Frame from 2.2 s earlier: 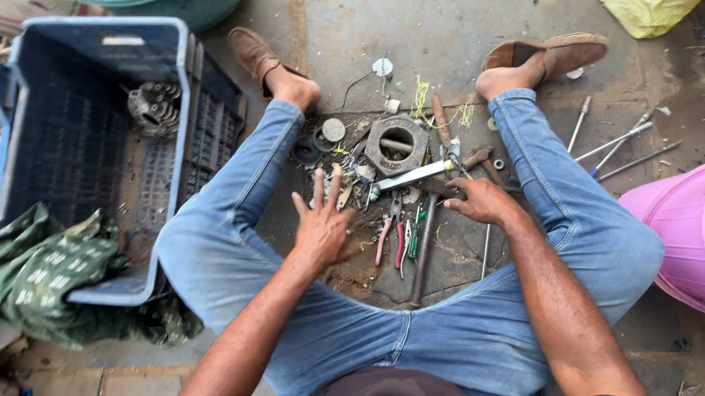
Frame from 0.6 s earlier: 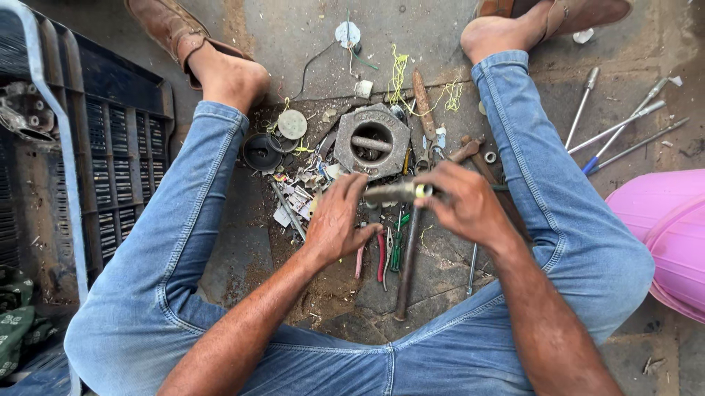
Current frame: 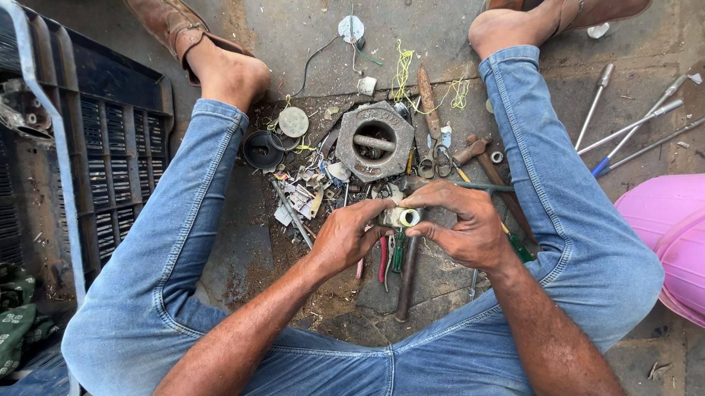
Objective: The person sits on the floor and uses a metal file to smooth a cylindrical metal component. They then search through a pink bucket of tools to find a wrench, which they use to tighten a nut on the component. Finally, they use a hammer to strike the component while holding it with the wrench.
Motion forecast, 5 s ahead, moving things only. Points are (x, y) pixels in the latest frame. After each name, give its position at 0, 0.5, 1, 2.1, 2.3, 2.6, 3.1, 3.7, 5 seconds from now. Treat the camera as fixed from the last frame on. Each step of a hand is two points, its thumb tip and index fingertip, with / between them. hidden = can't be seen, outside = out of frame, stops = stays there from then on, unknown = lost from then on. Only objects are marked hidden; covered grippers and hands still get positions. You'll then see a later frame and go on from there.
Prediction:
square metal bar with valve fitting and yellow tip: (399, 217) (402, 214) (409, 211) (396, 234) (396, 245) (394, 252) (411, 210) (443, 177) (393, 191)
left hand: (389, 232)/(392, 205) (396, 243)/(393, 213) (403, 253)/(390, 222) (395, 250)/(383, 221) (379, 243)/(378, 217) (375, 239)/(377, 219) (378, 242)/(379, 217) (388, 235)/(379, 202) (355, 175)/(335, 168)
right hand: (409, 235)/(408, 204) (416, 216)/(413, 194) (429, 198)/(418, 181) (413, 240)/(399, 222) (409, 259)/(393, 239) (407, 268)/(390, 246) (443, 212)/(431, 185) (516, 144)/(503, 137) (410, 206)/(397, 213)

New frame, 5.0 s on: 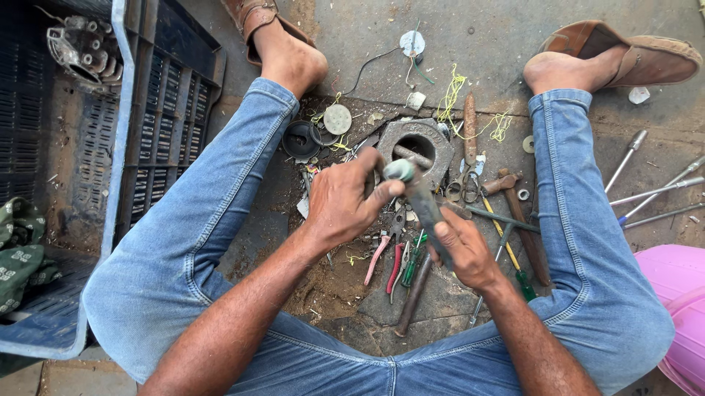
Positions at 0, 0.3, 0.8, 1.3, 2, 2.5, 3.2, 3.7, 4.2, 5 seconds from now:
square metal bar with valve fitting and yellow tip: (424, 209) (431, 233) (413, 227) (381, 220) (693, 363) (640, 336) (616, 326) (611, 331) (619, 325) (616, 330)
pink plastic bucket: (677, 308) (677, 308) (677, 308) (677, 308) outside outside outside outside outside outside
left hand: (403, 187)/(378, 176) (422, 226)/(428, 205) (428, 236)/(417, 210) (381, 221)/(387, 214) outside/(697, 376) (666, 383)/(650, 354) (644, 372)/(629, 334) (641, 372)/(626, 335) (652, 377)/(633, 335) (645, 377)/(630, 337)
right hand: (442, 226)/(423, 230) (450, 220)/(409, 249) (426, 229)/(397, 241) (525, 275)/(545, 254) outside outside outside outside outside outside

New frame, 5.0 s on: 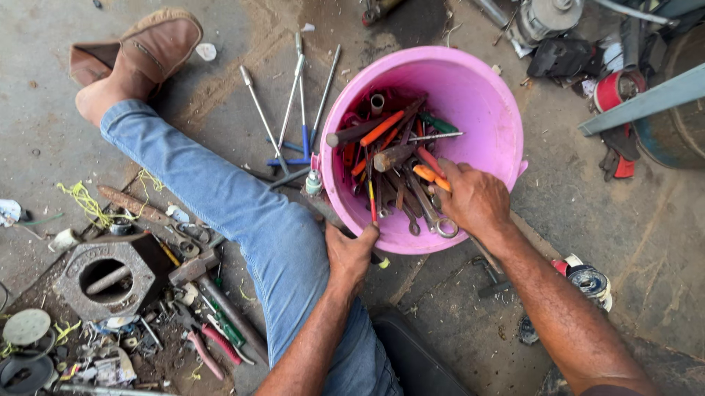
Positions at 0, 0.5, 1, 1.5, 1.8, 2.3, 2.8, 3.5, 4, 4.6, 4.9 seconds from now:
square metal bar with valve fitting and yellow tip: (334, 218) (331, 217) (331, 219) (329, 218) (331, 217) (328, 216) (324, 213) (328, 209) stops
pink plastic bucket: (421, 150) (423, 147) (424, 147) (420, 148) (421, 148) (412, 143) (406, 142) (403, 143) (402, 141) (411, 146) (410, 144)
orange-handled scissors: (432, 178) (430, 181) (430, 183) (428, 183) (430, 181) (435, 143) (429, 151) (420, 164) stops
pliers with thin yellow and red handles: (371, 196) (371, 196) (371, 196) (371, 196) (371, 196) (371, 196) (371, 196) (367, 192) (473, 168) (419, 259) (384, 262)
right hand: (433, 191)/(441, 160) (422, 200)/(437, 172) (422, 197)/(438, 173) (421, 203)/(436, 173) (431, 190)/(439, 171) (442, 156)/(449, 142) (407, 210)/(393, 176) (391, 232)/(362, 198) (496, 193)/(483, 184) (442, 285)/(424, 264) (404, 309)/(394, 300)

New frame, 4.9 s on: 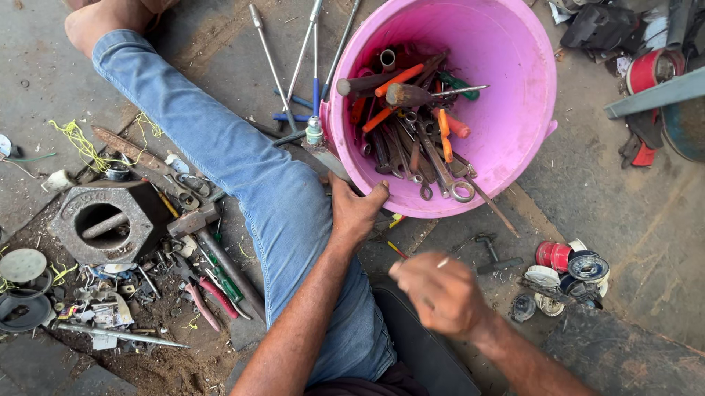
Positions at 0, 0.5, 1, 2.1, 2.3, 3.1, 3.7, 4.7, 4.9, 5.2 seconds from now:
square metal bar with valve fitting and yellow tip: (336, 168) (341, 164) (341, 160) (347, 151) (347, 152) (352, 146) stops
pink plastic bucket: (441, 106) (447, 105) (446, 100) (449, 94) (450, 94) (451, 84) stops
orange-handled scissors: (444, 134) (444, 134) (444, 134) (461, 124) (465, 122) (463, 110) (462, 96) (431, 145) stops
left hand: (385, 185)/(357, 160) (389, 185)/(360, 156) (387, 180)/(359, 152) (393, 172)/(354, 145) (394, 172)/(358, 142) (400, 166)/(358, 140) (405, 169)/(362, 143) (408, 168)/(359, 143) stops
right hand: (408, 281)/(399, 270) (435, 179)/(473, 143) (423, 141)/(460, 102) (439, 118)/(467, 98) (451, 100)/(479, 69) (431, 113)/(447, 111) (510, 84)/(516, 64) (444, 137)/(419, 122) (437, 141)/(419, 120) (441, 137)/(421, 117)

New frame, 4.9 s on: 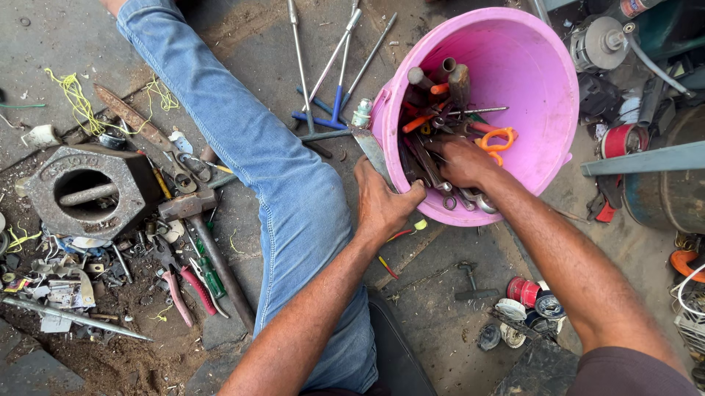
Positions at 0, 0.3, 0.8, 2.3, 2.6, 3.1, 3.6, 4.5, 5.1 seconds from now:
silver open-ended wrench: hidden hidden hidden (480, 138) (484, 138) (509, 136) (507, 299) hidden hidden
left hand: (420, 186)/(374, 154) (417, 187)/(372, 154) (419, 184)/(370, 155) (427, 180)/(371, 155) (432, 177)/(379, 159) (432, 180)/(375, 158) (425, 177)/(374, 158) (434, 181)/(382, 155) (430, 184)/(380, 160)
right hand: (440, 167)/(425, 145) (446, 163)/(429, 142) (442, 148)/(440, 144) (482, 139)/(485, 139) (523, 143)/(523, 145) (547, 129)/(555, 129) (572, 294)/(565, 289) (517, 193)/(512, 184) (465, 146)/(485, 136)

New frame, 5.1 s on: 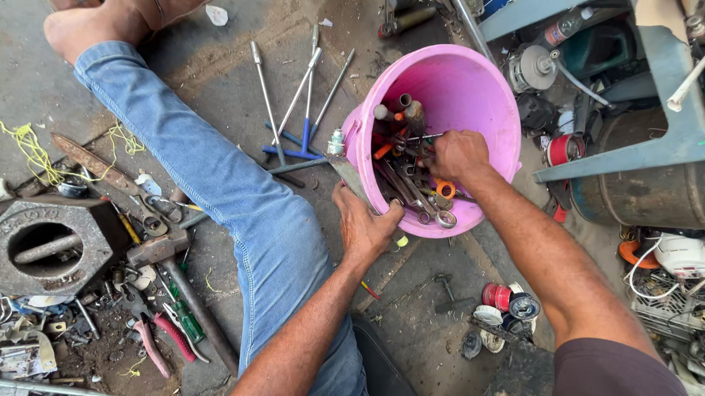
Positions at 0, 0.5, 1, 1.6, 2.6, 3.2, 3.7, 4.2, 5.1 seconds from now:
pliers with orange-red handles: hidden hidden hidden hidden (444, 136) (410, 289) (372, 275) stops
right hand: (424, 166)/(440, 156) (435, 144)/(452, 135) (427, 173)/(421, 167) (409, 165)/(423, 147) (503, 139)/(515, 138) (430, 291)/(415, 289) (425, 185)/(412, 174) (415, 175)/(418, 168) (406, 169)/(416, 167)

